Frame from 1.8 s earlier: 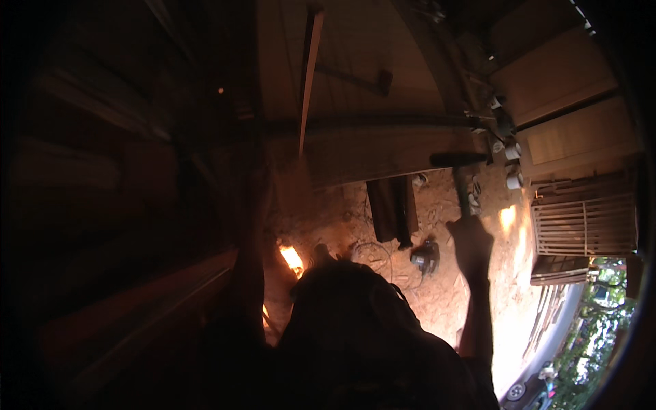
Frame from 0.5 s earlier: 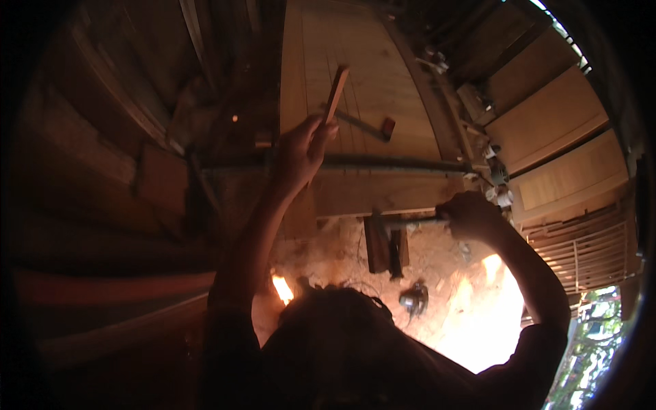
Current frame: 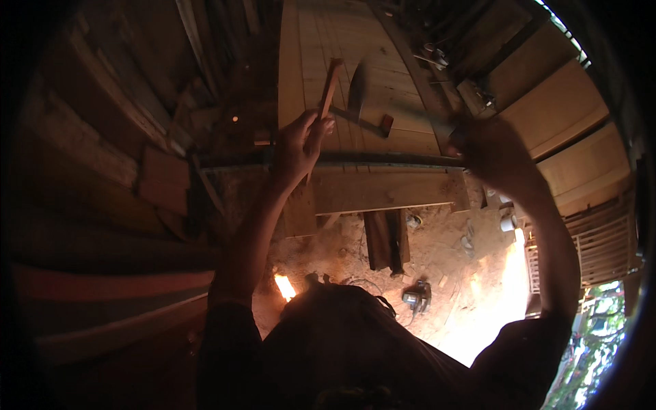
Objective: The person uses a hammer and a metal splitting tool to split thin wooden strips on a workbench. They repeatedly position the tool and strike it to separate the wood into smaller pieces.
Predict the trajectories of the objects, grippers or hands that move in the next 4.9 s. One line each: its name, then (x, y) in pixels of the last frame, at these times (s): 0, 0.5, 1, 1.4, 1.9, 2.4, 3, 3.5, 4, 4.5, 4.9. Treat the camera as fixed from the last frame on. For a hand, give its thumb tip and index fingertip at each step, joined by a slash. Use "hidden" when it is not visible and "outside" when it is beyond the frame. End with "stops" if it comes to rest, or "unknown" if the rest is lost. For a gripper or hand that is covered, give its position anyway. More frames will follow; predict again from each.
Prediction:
hammer: (395, 107) (433, 92) (441, 100) (447, 106) (457, 271) (425, 260) (436, 252) (439, 249) (478, 256) (426, 218) (399, 240)
wide metal chisel: hidden hidden hidden hidden hidden hidden (399, 260) (364, 233) (341, 190) (349, 194) (328, 206)
left hand: (328, 121)/(329, 118) (327, 120)/(328, 118) (327, 121)/(327, 120) (325, 125)/(325, 120) (288, 194)/(295, 197) (283, 199)/(289, 198) (350, 256)/(348, 237) (361, 239)/(363, 227) (357, 192)/(352, 186) (356, 198)/(351, 189) (346, 220)/(345, 214)
right hand: (464, 132)/(460, 118) (474, 132)/(475, 131) (512, 87)/(513, 65) (479, 161)/(482, 152) (438, 302)/(440, 306) (410, 287)/(414, 286) (411, 277)/(410, 275) (409, 274)/(409, 276) (455, 278)/(452, 275) (420, 244)/(417, 247) (396, 266)/(391, 267)

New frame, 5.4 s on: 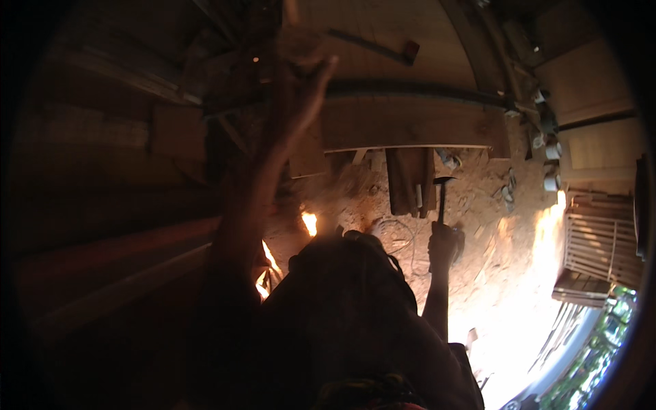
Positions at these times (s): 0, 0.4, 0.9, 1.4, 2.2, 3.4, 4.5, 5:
hammer: (443, 200) (426, 187) (427, 200) stops
thin wooden strip: (293, 36) (355, 157) (356, 169) (258, 209) hidden (246, 218) (319, 258) (406, 283)
wide metal chisel: (299, 51) (378, 179) (370, 194) (351, 155) (328, 158) (329, 141) (376, 218) (437, 250)
left hand: (325, 66)/(315, 52) (415, 206)/(413, 202) (403, 242)/(406, 218) (272, 204)/(262, 198) (245, 217)/(240, 215) (263, 215)/(268, 217) (289, 235)/(301, 234) (391, 281)/(385, 275)
right hand: (435, 224)/(435, 226) (428, 203)/(433, 196) (398, 205)/(397, 199) (349, 181)/(352, 161) (336, 188)/(335, 167) (333, 173)/(334, 153) (383, 255)/(388, 247) (432, 281)/(441, 274)

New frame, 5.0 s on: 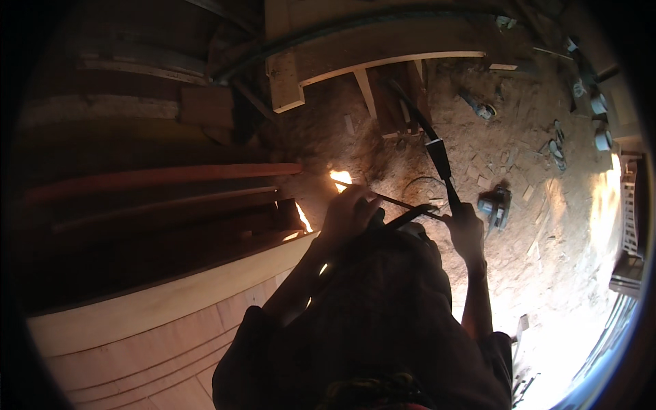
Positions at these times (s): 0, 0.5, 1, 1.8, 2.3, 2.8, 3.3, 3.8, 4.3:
thin wooden strip: (387, 200) (319, 198) (359, 194) (385, 184) (389, 185) (389, 198) (387, 185) stops
wide metal chisel: (445, 176) (481, 168) (462, 175) (411, 170) (400, 174) (393, 148) (398, 160) stops
left hand: (376, 202)/(372, 197) (333, 204)/(333, 202) (356, 187)/(361, 199) (383, 174)/(394, 184) (389, 176)/(398, 187) (388, 174)/(395, 187) (386, 178)/(396, 191) (386, 178)/(392, 194) (387, 183)/(391, 199)
right hand: (444, 217)/(455, 209) (463, 204)/(476, 195) (457, 215)/(473, 192) (416, 204)/(420, 180) (408, 192)/(405, 175) (403, 179)/(402, 165) (405, 179)/(402, 162) (407, 193)/(404, 172) (404, 181)/(402, 169)

